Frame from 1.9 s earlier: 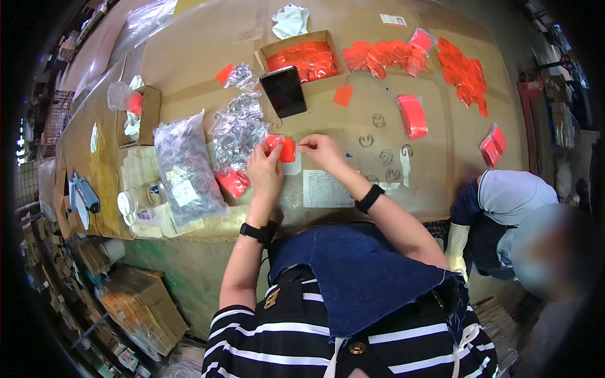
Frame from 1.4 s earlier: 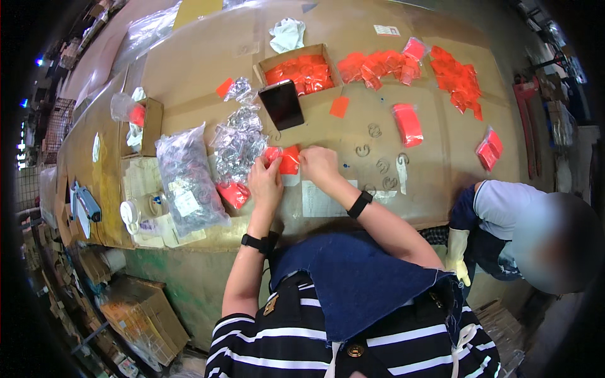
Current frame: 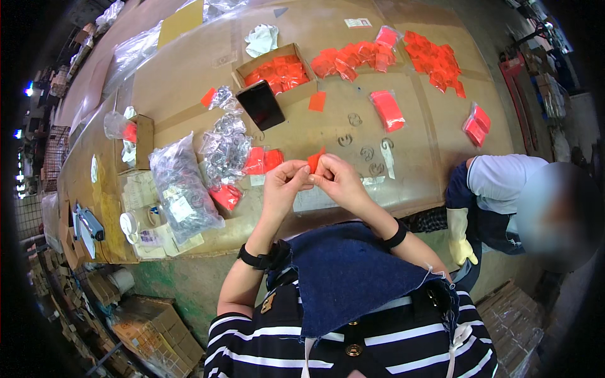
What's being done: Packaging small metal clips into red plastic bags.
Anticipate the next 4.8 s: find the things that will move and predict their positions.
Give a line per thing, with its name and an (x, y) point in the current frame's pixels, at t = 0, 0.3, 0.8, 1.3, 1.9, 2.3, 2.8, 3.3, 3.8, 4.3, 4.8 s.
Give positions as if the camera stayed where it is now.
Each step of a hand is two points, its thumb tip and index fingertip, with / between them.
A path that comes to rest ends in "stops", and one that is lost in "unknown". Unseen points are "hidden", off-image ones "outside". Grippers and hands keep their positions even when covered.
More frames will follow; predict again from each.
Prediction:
small red plastic bag: (315, 161) (308, 168) (316, 176) (324, 185) (310, 180) (305, 178) (304, 177) (305, 175) (305, 178) (311, 164) (308, 176)
small bunch of metal clips: (345, 140) (345, 140) (345, 140) (345, 140) (344, 140) (332, 149) (316, 162) (310, 167) hidden hidden hidden
left hand: (304, 167)/(309, 165) (307, 169)/(307, 172) (312, 182)/(311, 185) (327, 188)/(324, 166) (312, 190)/(308, 175) (308, 188)/(304, 173) (309, 186)/(301, 167) (309, 183)/(302, 164) (316, 183)/(308, 166) (315, 179)/(303, 158) (305, 175)/(304, 174)
right hand: (311, 179)/(325, 177) (315, 178)/(323, 177) (323, 179)/(329, 178) (323, 183)/(322, 187) (346, 147)/(349, 145) (339, 147)/(339, 148) (324, 164)/(323, 165) (319, 169)/(320, 171) (314, 181)/(320, 176) (325, 167)/(327, 163) (321, 171)/(322, 166)

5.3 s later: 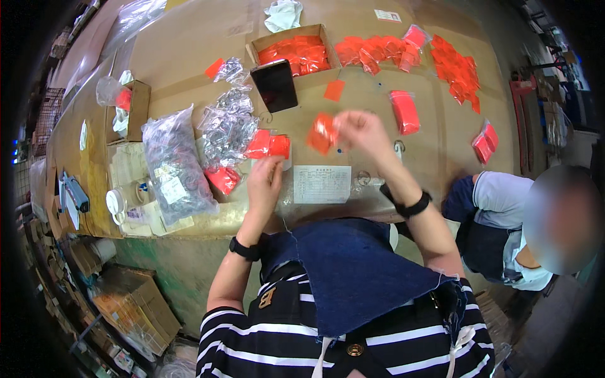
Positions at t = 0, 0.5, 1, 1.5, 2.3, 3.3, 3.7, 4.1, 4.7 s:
small red plastic bag: hidden (279, 146) (281, 149) (287, 158) (333, 170) (333, 170) (333, 168) (328, 168) (334, 177)
left hand: (285, 166)/(284, 164) (278, 152)/(274, 151) (275, 159)/(274, 163) (288, 162)/(290, 165) (323, 173)/(324, 172) (327, 175)/(326, 174) (326, 174)/(323, 173) (332, 182)/(331, 182) (336, 192)/(332, 189)
right hand: (336, 123)/(332, 128) (316, 138)/(309, 139) (302, 166)/(297, 166) (294, 159)/(288, 162) (328, 167)/(334, 176) (339, 167)/(337, 175) (338, 173)/(339, 178) (339, 176)/(337, 181) (338, 178)/(336, 180)

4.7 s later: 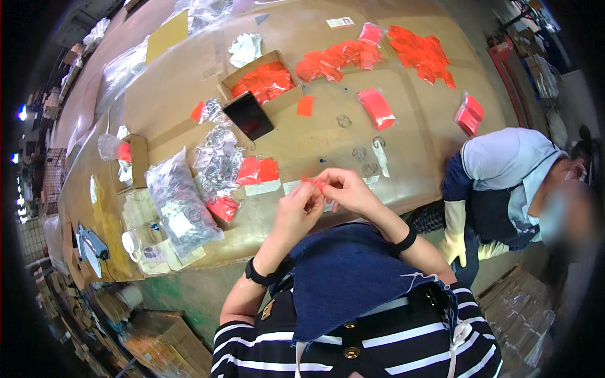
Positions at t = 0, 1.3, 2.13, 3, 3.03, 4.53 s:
small red plastic bag: (315, 184) (299, 196) (300, 196) (309, 194) (309, 194) (316, 174)
small bunch of metal clips: hidden (349, 173) (352, 173) (321, 190) (319, 191) hidden
left hand: (320, 198)/(315, 195) (305, 198)/(297, 190) (304, 200)/(297, 192) (310, 195)/(303, 185) (311, 195)/(304, 184) (309, 191)/(296, 165)
right hand: (321, 185)/(319, 187) (346, 186)/(350, 182) (352, 181)/(354, 179) (324, 188)/(329, 191) (323, 189)/(327, 192) (330, 179)/(331, 174)

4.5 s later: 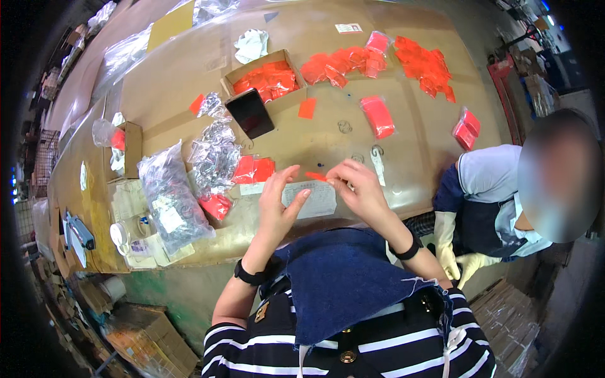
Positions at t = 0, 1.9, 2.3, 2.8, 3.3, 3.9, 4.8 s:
small red plastic bag: hidden (250, 162) (252, 172) (279, 176) (286, 177) (291, 179) (302, 188)
left hand: (308, 192)/(297, 165) (259, 172)/(256, 172) (256, 174)/(253, 179) (280, 180)/(280, 181) (288, 180)/(293, 183) (292, 183)/(296, 188) (302, 198)/(302, 200)
right hand: (331, 181)/(332, 176) (304, 189)/(300, 190) (300, 189)/(296, 191) (290, 179)/(285, 176) (296, 188)/(293, 179) (303, 186)/(299, 181) (311, 187)/(310, 189)

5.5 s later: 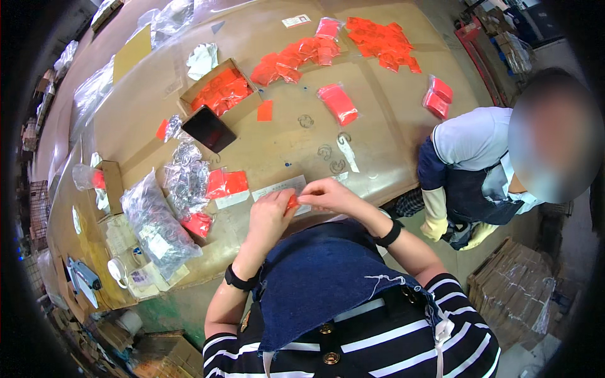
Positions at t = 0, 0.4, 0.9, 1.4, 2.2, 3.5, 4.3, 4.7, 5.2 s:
small red plastic bag: (292, 202) (277, 198) (276, 199) (275, 197) (272, 197) (240, 100) hidden hidden hidden
small red plastic bag: hidden hidden hidden hidden hidden hidden (223, 176) (221, 177) (232, 184)
small bunch of metal clips: (337, 165) (341, 165) (315, 189) (281, 195) hidden hidden hidden hidden hidden
left hand: (300, 208)/(292, 190) (289, 204)/(281, 190) (281, 204)/(276, 188) (280, 201)/(272, 185) (285, 197)/(268, 185) (236, 185)/(233, 182) (236, 184)/(233, 182) (232, 187)/(230, 188) (240, 190)/(239, 192)
right hand: (306, 199)/(306, 197) (342, 173)/(345, 170) (313, 176)/(313, 178) (288, 194)/(288, 195) (283, 208)/(286, 197) (256, 99)/(252, 103) (273, 184)/(267, 186) (274, 193)/(270, 196) (260, 191)/(258, 192)

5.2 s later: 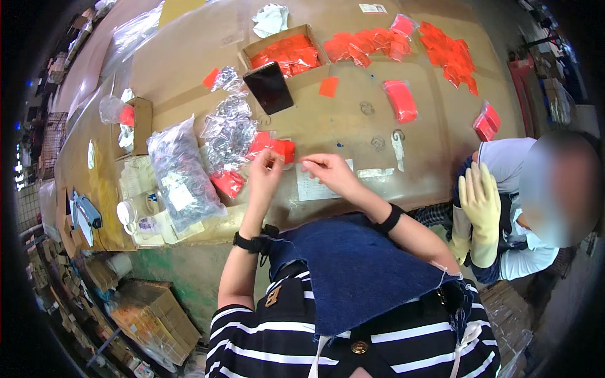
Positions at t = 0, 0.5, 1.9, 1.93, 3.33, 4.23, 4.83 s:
small red plastic bag: (275, 152) (299, 152) (314, 166) (314, 168) (313, 179) (314, 177) (310, 170)
left hand: (282, 159)/(280, 162) (307, 162)/(305, 165) (318, 179)/(317, 176) (320, 181)/(318, 177) (315, 182)/(312, 175) (313, 180)/(313, 171) (308, 173)/(305, 166)
right hand: (305, 166)/(301, 166) (311, 155)/(305, 161) (318, 170)/(310, 169) (319, 173)/(311, 173) (381, 155)/(386, 150) (383, 150)/(385, 148) (370, 148)/(371, 148)

